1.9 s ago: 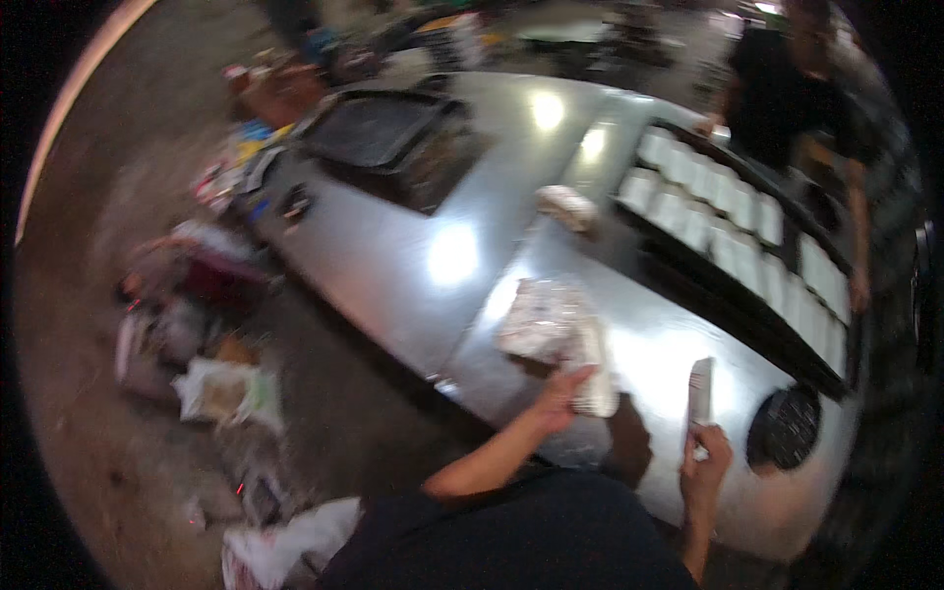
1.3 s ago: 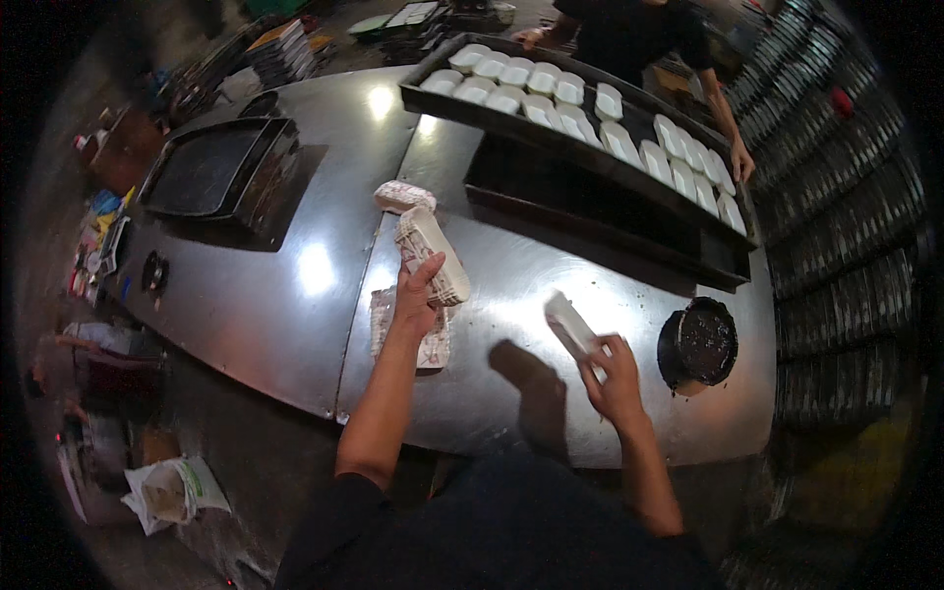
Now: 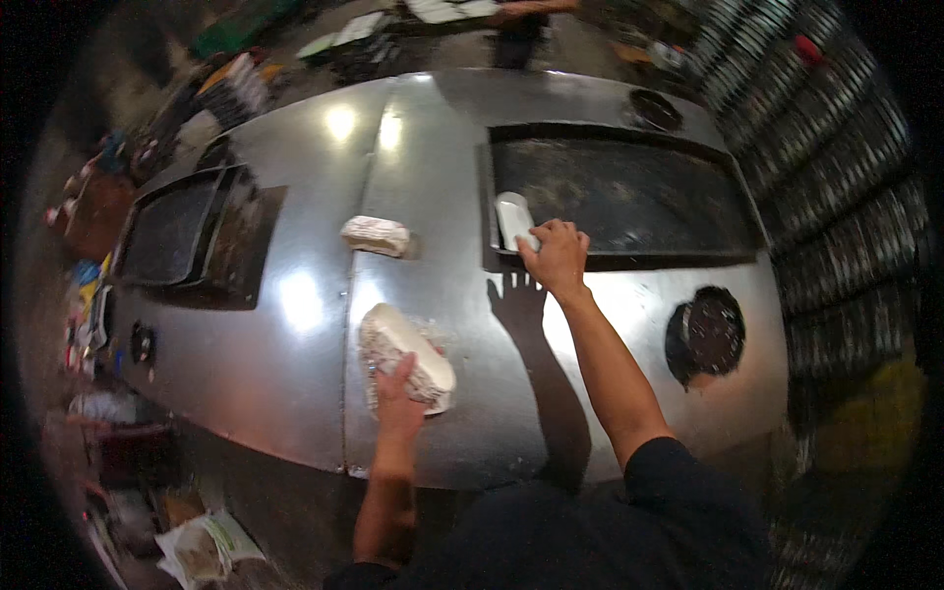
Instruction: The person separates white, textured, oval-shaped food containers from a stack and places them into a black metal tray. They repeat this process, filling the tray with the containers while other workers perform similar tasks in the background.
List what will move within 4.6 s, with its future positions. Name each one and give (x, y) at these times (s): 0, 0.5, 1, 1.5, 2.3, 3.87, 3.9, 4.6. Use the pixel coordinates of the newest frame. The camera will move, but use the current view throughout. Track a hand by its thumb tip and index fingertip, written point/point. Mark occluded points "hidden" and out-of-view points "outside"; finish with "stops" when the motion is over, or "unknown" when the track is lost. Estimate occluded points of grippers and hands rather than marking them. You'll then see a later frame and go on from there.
short stack of patterned paper liners: (409, 355) (461, 300) (449, 308) (479, 300) (516, 301) (609, 286) (605, 286) (637, 277)
white oval paper liner: hidden hidden (577, 187) (559, 230) stops
white oval paper liner: hidden hidden hidden hidden hidden (666, 287) (666, 287) (718, 232)
left hand: (411, 356)/(401, 337) (492, 326)/(462, 293) (468, 317)/(443, 289) (500, 316)/(476, 283) (541, 317)/(511, 284) (627, 294)/(596, 266) (627, 292)/(597, 265) (657, 288)/(627, 260)
right hand: (515, 244)/(532, 232) (504, 348)/(503, 330) (563, 220)/(579, 227) (499, 345)/(512, 350) (541, 341)/(539, 340) (639, 312)/(638, 315) (645, 304)/(645, 308) (663, 310)/(661, 315)

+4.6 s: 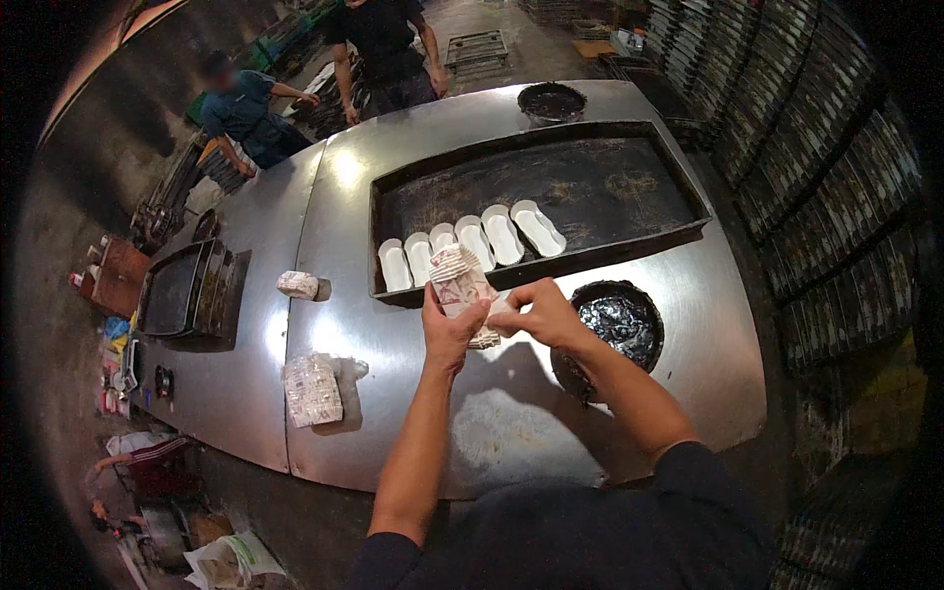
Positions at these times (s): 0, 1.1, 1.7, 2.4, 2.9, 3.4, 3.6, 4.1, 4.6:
short stack of patterned paper liners: (463, 291) (489, 301) (498, 279) (533, 260) (516, 272) (484, 278) (492, 281) (500, 273) (455, 297)
white oval paper liner: hidden (632, 178) (600, 216) stops
white oval paper liner: hidden hidden (529, 253) (627, 210) stops
white oval paper liner: hidden hidden hidden hidden hidden (608, 162) (649, 141) (642, 150) (642, 150)
white oval paper liner: hidden hidden hidden hidden hidden hidden hidden (530, 270) (617, 150)
left hand: (484, 298)/(456, 275) (514, 307)/(493, 286) (520, 282)/(495, 264) (553, 273)/(530, 251) (536, 280)/(512, 262) (503, 279)/(478, 265) (512, 285)/(488, 271) (516, 279)/(488, 261) (475, 299)/(448, 284)
right hand: (495, 320)/(504, 326) (619, 211)/(624, 212) (561, 286)/(565, 287) (561, 298)/(563, 305) (624, 223)/(626, 220) (614, 200)/(618, 203) (648, 157)/(659, 156) (542, 294)/(544, 295) (569, 187)/(573, 189)

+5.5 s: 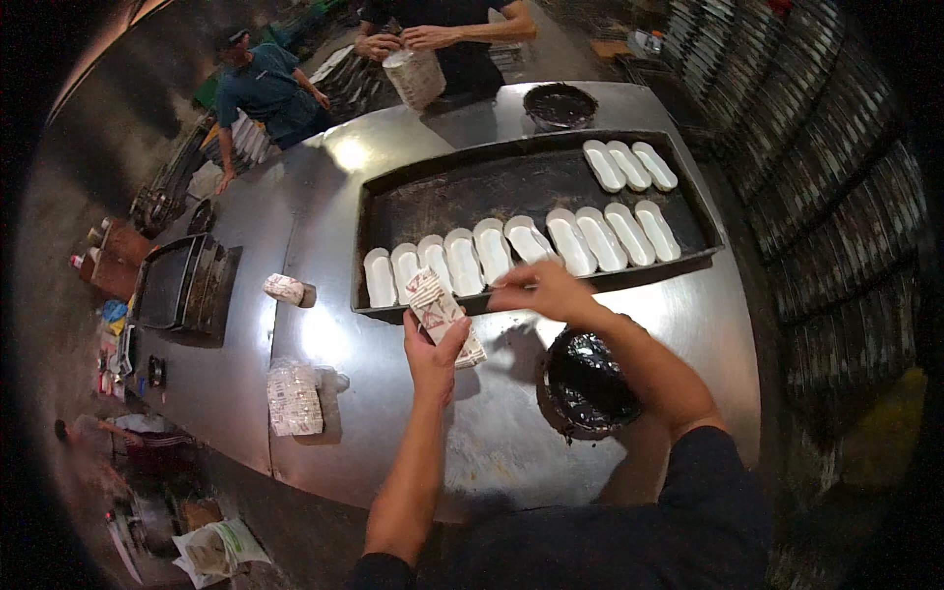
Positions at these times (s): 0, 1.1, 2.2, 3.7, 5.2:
short stack of patterned paper liners: (443, 314) (429, 319) (380, 350) (364, 343) (323, 365)
white oval paper liner: hidden (456, 328) (549, 162) stops
white oval paper liner: hidden hidden (493, 169) (450, 175) (450, 175)
left hand: (465, 321)/(438, 302) (439, 325)/(413, 306) (374, 351)/(359, 342) (342, 348)/(333, 337) (292, 365)/(287, 359)
right hand: (500, 303)/(498, 296) (461, 344)/(469, 339) (502, 198)/(511, 196) (363, 372)/(367, 366) (311, 318)/(334, 319)

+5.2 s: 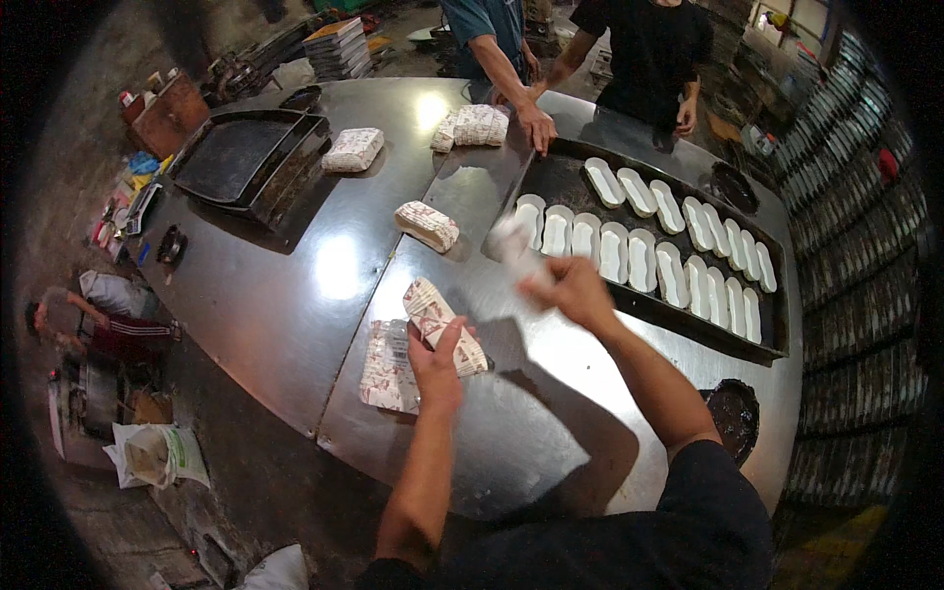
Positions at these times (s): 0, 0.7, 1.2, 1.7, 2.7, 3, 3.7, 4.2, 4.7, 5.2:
short stack of patterned paper liners: (443, 324) (450, 331) (501, 408) (549, 399) stops
white oval paper liner: (516, 248) (596, 172) (596, 172) hidden hidden hidden hidden hidden hidden hidden
white oval paper liner: hidden (466, 346) (582, 160) hidden hidden hidden hidden hidden hidden hidden
left hand: (461, 323)/(439, 310) (465, 336)/(442, 314) (501, 407)/(501, 394) (495, 404)/(484, 376) (755, 535)/(755, 528) (789, 505)/(788, 503) (856, 446)/(848, 450) (864, 428)/(857, 446) (862, 432)/(861, 448) (843, 494)/(842, 504)
right hand: (520, 282)/(537, 293) (478, 368)/(488, 365) (551, 167)/(561, 174) (721, 534)/(721, 528) (823, 550)/(835, 545) (870, 491)/(879, 478) (872, 471)/(857, 472) (857, 488)/(853, 487) (813, 526)/(810, 533) outside

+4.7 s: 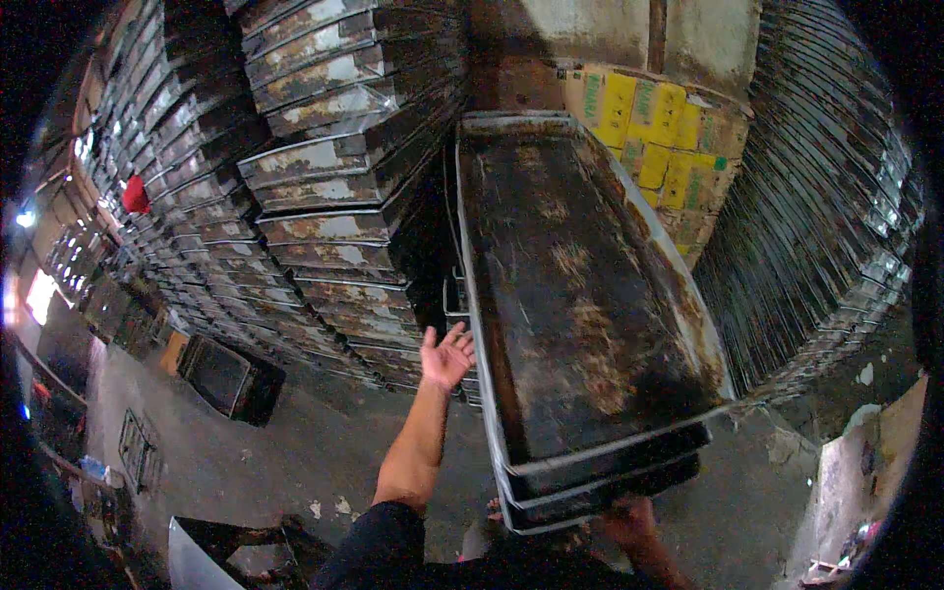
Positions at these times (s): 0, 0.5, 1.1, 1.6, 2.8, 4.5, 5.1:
stack of black metal trays: (578, 295) (666, 341) (684, 409) (571, 582) outside hidden hidden
left hand: (428, 326)/(461, 325) (549, 381)/(572, 369) (574, 417)/(596, 403) outside/(503, 585) outside unknown
right hand: (595, 513)/(608, 500) (753, 475)/(749, 464) (794, 388)/(788, 377) (686, 364)/(671, 356) (331, 587)/(307, 568) unknown

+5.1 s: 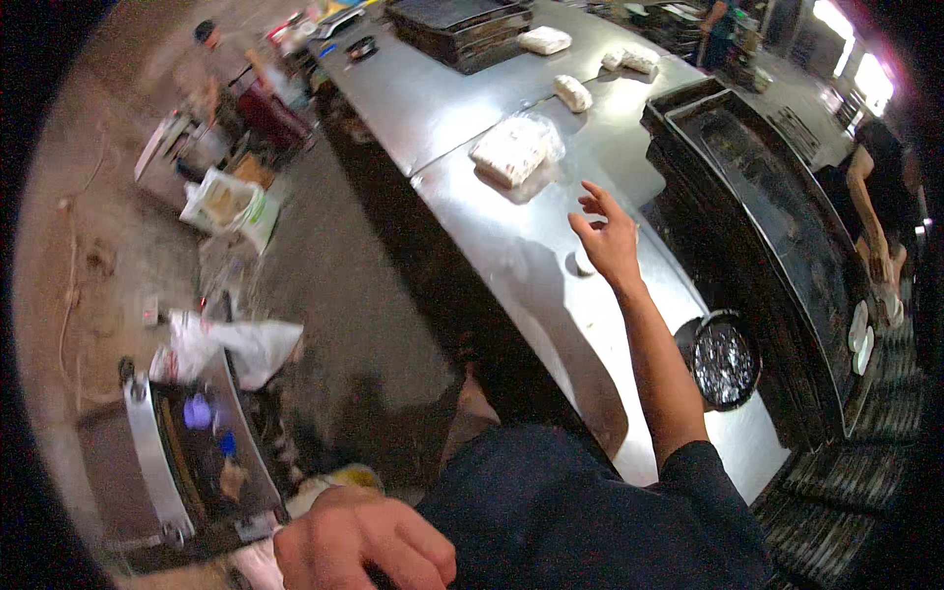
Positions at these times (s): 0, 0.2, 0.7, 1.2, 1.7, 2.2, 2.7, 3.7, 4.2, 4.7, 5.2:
tall stack of patterned paper liners: hidden hidden hidden hidden (557, 128) (588, 180) (559, 123) (529, 141) (527, 151) (525, 152) (570, 140)
white oval paper liner: hidden hidden hidden hidden hidden (613, 193) (698, 122) stops
left hand: outside (479, 186)/(461, 159) (521, 190)/(509, 148) (505, 199)/(501, 149) (536, 127)/(531, 99) (591, 206)/(585, 173) (554, 136)/(553, 128) (519, 138)/(530, 144) (517, 150)/(528, 153) (515, 152)/(527, 155) (560, 143)/(568, 145)
right hand: (569, 218)/(584, 182) (542, 142)/(566, 116) (501, 206)/(511, 214) (525, 157)/(542, 152) (542, 151)/(576, 147) (580, 212)/(590, 230) (708, 107)/(723, 125) (722, 187)/(709, 198) (718, 194)/(707, 202) (715, 188)/(728, 183) (714, 215)/(712, 187)

